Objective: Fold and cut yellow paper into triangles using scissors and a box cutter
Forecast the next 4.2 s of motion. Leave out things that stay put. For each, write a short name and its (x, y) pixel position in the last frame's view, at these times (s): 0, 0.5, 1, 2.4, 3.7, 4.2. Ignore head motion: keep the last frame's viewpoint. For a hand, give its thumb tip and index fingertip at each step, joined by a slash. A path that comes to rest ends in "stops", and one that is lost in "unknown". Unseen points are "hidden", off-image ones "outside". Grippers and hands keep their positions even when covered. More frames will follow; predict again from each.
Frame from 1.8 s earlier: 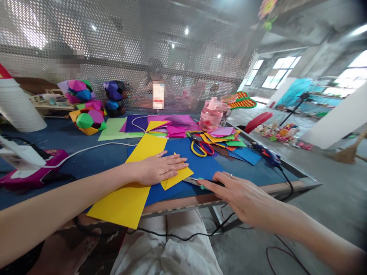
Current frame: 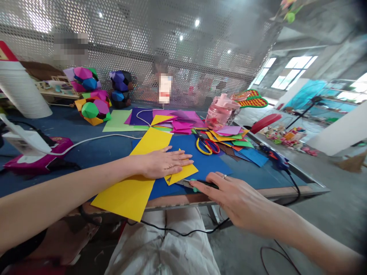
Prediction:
green and black box cutter: (204, 186) (200, 186) (202, 196) (252, 157) stops
folded yellow paper triangle: (178, 173) (178, 172) (176, 172) (165, 127) (179, 117) (179, 117)
small yellow paper offcut: (189, 171) (188, 171) (187, 173) (176, 167) (167, 125) (171, 119)
left hand: (183, 170)/(194, 163) (183, 170)/(194, 163) (183, 170)/(195, 163) (166, 130)/(160, 125) (170, 130)/(164, 137) (168, 131)/(161, 136)
right hand: (225, 197)/(192, 184) (223, 200)/(190, 186) (225, 205)/(191, 191) (169, 126)/(170, 125) (180, 125)/(182, 122) (179, 126)/(178, 126)

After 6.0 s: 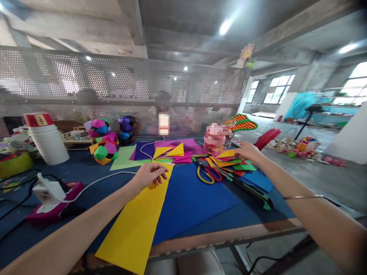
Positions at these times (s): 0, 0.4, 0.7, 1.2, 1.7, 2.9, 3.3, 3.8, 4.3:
long yellow paper strip: (140, 209) (140, 209) (140, 209) (143, 204) (143, 204) (171, 159) (170, 155) (168, 153) (167, 158)
left hand: (168, 169)/(167, 174) (166, 167)/(166, 171) (158, 161)/(158, 164) (153, 163)/(152, 161) (154, 164)/(152, 161) (156, 168)/(155, 167) (155, 164)/(152, 162) (155, 162)/(151, 160) (153, 166)/(152, 164)
right hand: (234, 142)/(236, 140) (226, 149)/(229, 147) (188, 162)/(188, 162) (164, 173)/(164, 161) (166, 169)/(167, 162) (192, 143)/(194, 139) (189, 143)/(189, 142) (177, 154)/(176, 153) (194, 147)/(199, 131)

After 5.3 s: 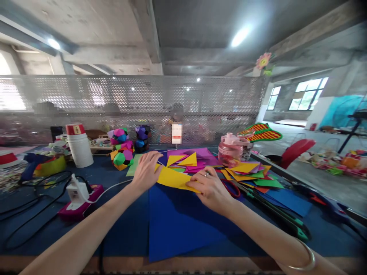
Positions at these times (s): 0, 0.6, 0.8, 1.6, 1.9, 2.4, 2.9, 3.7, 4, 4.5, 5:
long yellow paper strip: (174, 179) (168, 180) (168, 190) (173, 198) (172, 192) (170, 193) (168, 195) (168, 196) (168, 195) (169, 195) (170, 192)
left hand: (163, 165)/(165, 157) (179, 201)/(185, 195) (175, 214)/(185, 206) (179, 220)/(181, 216) (180, 206)/(178, 208) (181, 210)/(180, 210) (179, 217)/(188, 219) (184, 223)/(188, 220) (185, 230)/(188, 221) (185, 236)/(191, 227) (185, 239)/(190, 225)
right hand: (195, 186)/(186, 186) (191, 203)/(182, 198) (199, 212)/(185, 205) (205, 222)/(208, 229) (202, 212)/(207, 224) (198, 211)/(204, 219) (201, 213)/(204, 221) (201, 213)/(204, 220) (202, 211)/(199, 203) (204, 220)/(204, 203) (211, 217)/(208, 201)

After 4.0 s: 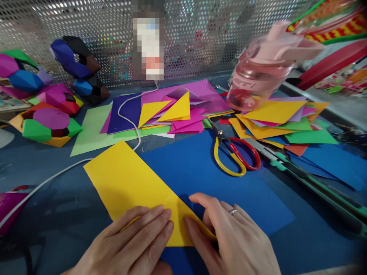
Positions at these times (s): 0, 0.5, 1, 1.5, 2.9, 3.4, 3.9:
long yellow paper strip: (136, 192) (138, 192) (136, 194) (142, 191) stops
left hand: (166, 258)/(173, 229) (165, 271)/(178, 234) outside/(177, 234) outside/(175, 235) outside/(173, 234) outside/(176, 234) (156, 271)/(175, 233)
right hand: (196, 215)/(192, 199) (199, 226)/(201, 199) (214, 228)/(210, 206) (218, 227)/(213, 194) (221, 237)/(217, 203) (221, 232)/(214, 202) (221, 231)/(216, 195)

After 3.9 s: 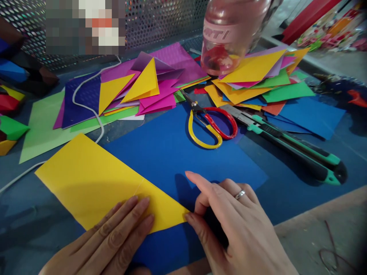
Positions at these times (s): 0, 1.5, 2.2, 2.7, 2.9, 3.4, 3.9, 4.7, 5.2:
long yellow paper strip: (101, 185) (96, 190) (101, 194) (96, 200) (95, 201) (92, 200) (93, 200) (96, 212) (122, 211)
left hand: (137, 256)/(150, 219) (142, 262)/(150, 222) outside/(128, 234) outside/(102, 253) outside/(92, 257) outside/(121, 274) outside/(119, 274) outside outside
right hand: (195, 208)/(188, 173) (184, 236)/(152, 211) (161, 245)/(142, 227) (156, 259)/(133, 242) (155, 259)/(132, 240) outside/(127, 238) outside/(146, 242) (204, 266)/(183, 247) unknown

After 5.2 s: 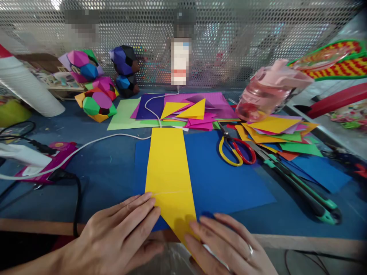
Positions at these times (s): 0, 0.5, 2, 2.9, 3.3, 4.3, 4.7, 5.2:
long yellow paper strip: (170, 177) (176, 182) (171, 169) (172, 165) stops
left hand: (157, 239)/(160, 214) (157, 228)/(160, 213) (156, 198)/(158, 203) (160, 193)/(183, 187) (166, 186)/(186, 183) (168, 200)/(187, 189) (164, 197)/(185, 188) (162, 197)/(186, 189)

